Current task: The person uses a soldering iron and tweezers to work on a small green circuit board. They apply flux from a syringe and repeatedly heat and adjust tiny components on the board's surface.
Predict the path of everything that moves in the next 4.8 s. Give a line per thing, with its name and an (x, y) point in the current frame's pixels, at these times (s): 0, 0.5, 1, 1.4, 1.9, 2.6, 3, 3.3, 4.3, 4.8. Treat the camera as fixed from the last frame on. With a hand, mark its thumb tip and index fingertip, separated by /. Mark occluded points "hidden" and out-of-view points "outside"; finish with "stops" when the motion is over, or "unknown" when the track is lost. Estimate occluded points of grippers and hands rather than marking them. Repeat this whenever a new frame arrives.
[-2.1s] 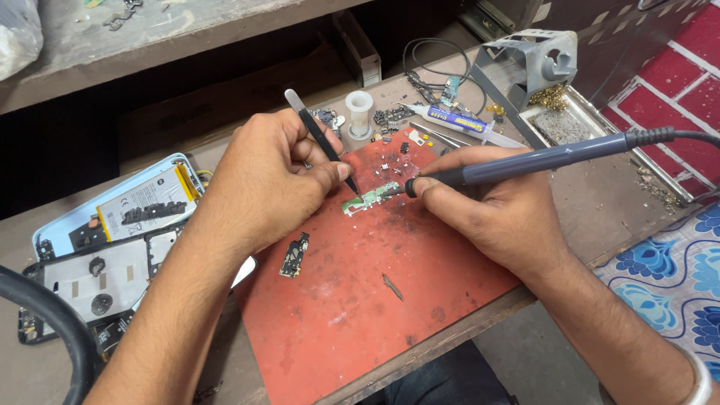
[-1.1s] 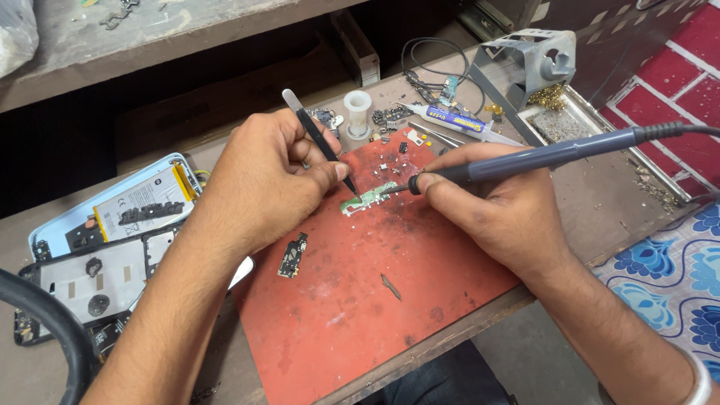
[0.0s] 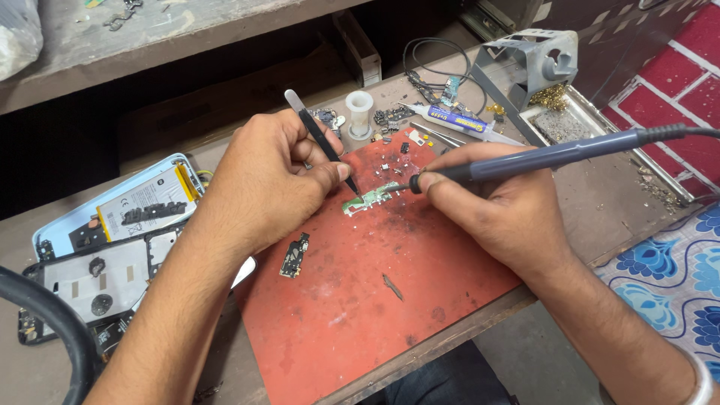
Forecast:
blue-grey soldering iron: (529, 160) (529, 160) (537, 157) (535, 155) (535, 156) (532, 157) (533, 158) (543, 154) stops
right hand: (429, 180)/(428, 175) (431, 184)/(430, 181) (437, 179)/(432, 179) (439, 179)/(437, 181) (440, 178)/(436, 180) (436, 178)/(433, 178) (437, 178)/(434, 178) (447, 173)/(442, 173) stops

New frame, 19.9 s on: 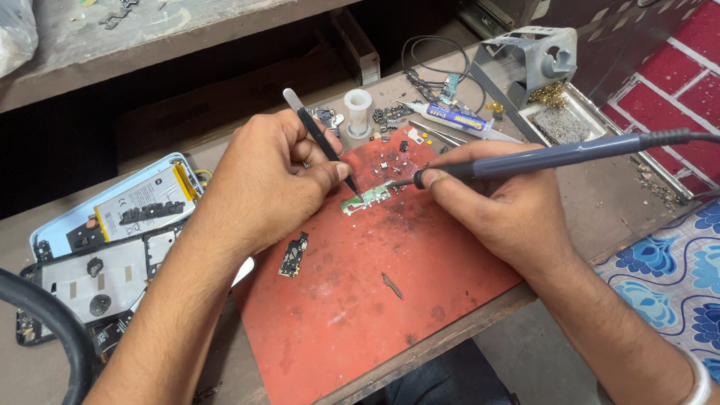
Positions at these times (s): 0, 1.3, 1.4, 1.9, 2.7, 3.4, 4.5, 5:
blue-grey soldering iron: (530, 160) (538, 158) (529, 160) (539, 160) (537, 127) (549, 162) (543, 153) (550, 151)
right hand: (433, 179)/(431, 174) (439, 171)/(436, 168) (434, 178)/(434, 174) (438, 174)/(437, 171) (462, 135)/(457, 177) (442, 173)/(435, 164) (439, 186)/(437, 177) (443, 182)/(441, 174)

